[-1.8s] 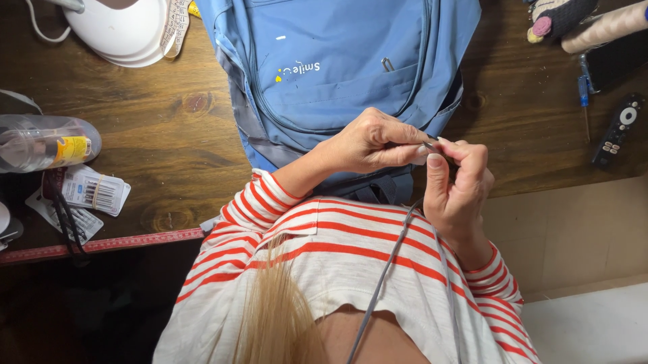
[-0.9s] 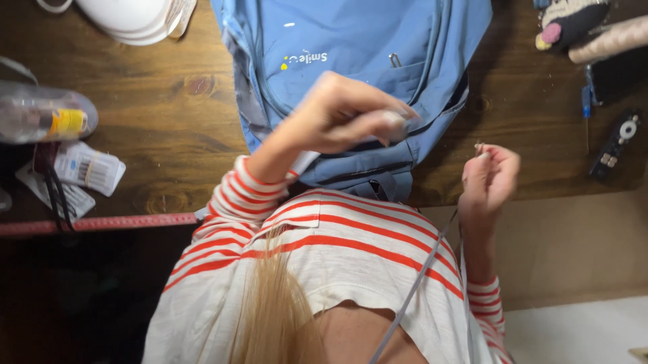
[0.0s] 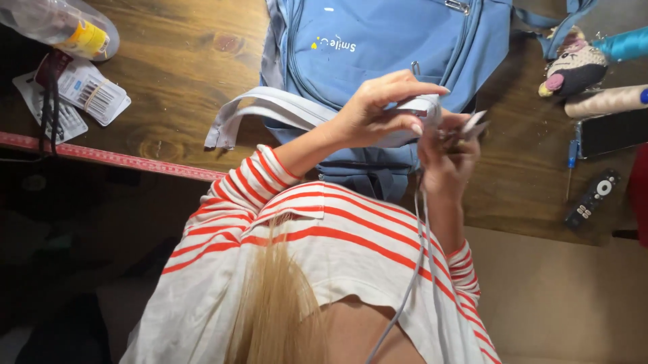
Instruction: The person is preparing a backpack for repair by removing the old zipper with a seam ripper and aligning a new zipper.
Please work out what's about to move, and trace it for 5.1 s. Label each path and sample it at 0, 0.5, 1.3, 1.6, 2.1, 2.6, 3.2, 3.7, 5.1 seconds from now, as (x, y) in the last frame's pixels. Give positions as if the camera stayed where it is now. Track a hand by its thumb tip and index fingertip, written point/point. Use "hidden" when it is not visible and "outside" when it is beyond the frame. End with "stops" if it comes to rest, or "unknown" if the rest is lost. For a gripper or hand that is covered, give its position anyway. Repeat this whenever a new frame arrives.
blue backpack: (383, 56) (383, 56) (379, 69) (383, 56) (382, 44) (369, 45) (376, 53) (376, 49) (382, 59)
long light gray zipper: (314, 114) (328, 141) (269, 87) stops
green thread snips on a cord: (464, 131) (452, 134) (436, 138) (408, 173) stops
left hand: (419, 126)/(438, 89) (304, 125)/(326, 125) (357, 42)/(349, 53) (362, 45)/(347, 58) (377, 93)/(384, 56) (365, 39)/(338, 59) (356, 66)/(350, 76) (311, 61)/(300, 72) (320, 97)/(332, 109)
right hand: (424, 125)/(433, 123) (459, 179)/(468, 179) (424, 130)/(440, 111) (409, 115)/(434, 93) (420, 67)/(415, 59) (405, 78)/(411, 55) (426, 94)/(428, 92) (452, 86)/(456, 86) (446, 110)/(444, 116)

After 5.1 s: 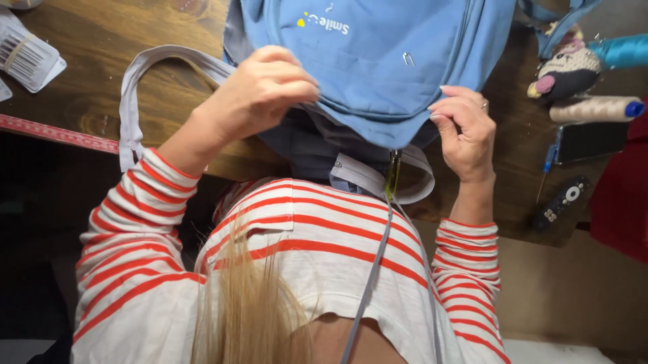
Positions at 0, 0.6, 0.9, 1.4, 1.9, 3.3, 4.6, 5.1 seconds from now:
blue backpack: (373, 45) (376, 59) (373, 52) (368, 15) (370, 32) (380, 46) (378, 36) (386, 6)
left hand: (299, 82)/(312, 98) (261, 54)/(274, 41) (280, 5)/outside outside (254, 24)/(263, 14) (382, 73)/(355, 88) outside outside
right hand: (436, 110)/(434, 115) (444, 137)/(448, 126) (477, 98)/(457, 98) (478, 58)/(486, 55) (443, 84)/(429, 71) (392, 134)/(383, 133) (480, 43)/(497, 71) outside/(592, 17)

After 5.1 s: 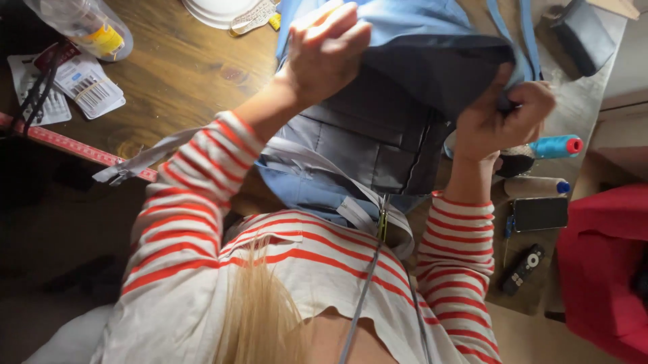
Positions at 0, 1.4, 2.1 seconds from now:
blue backpack: (383, 89) (367, 82) (366, 89)
left hand: (359, 42)/(356, 51) (430, 124)/(431, 125) (408, 81)/(408, 90)
right hand: (515, 70)/(509, 103) (462, 121)/(477, 123) (447, 112)/(469, 107)

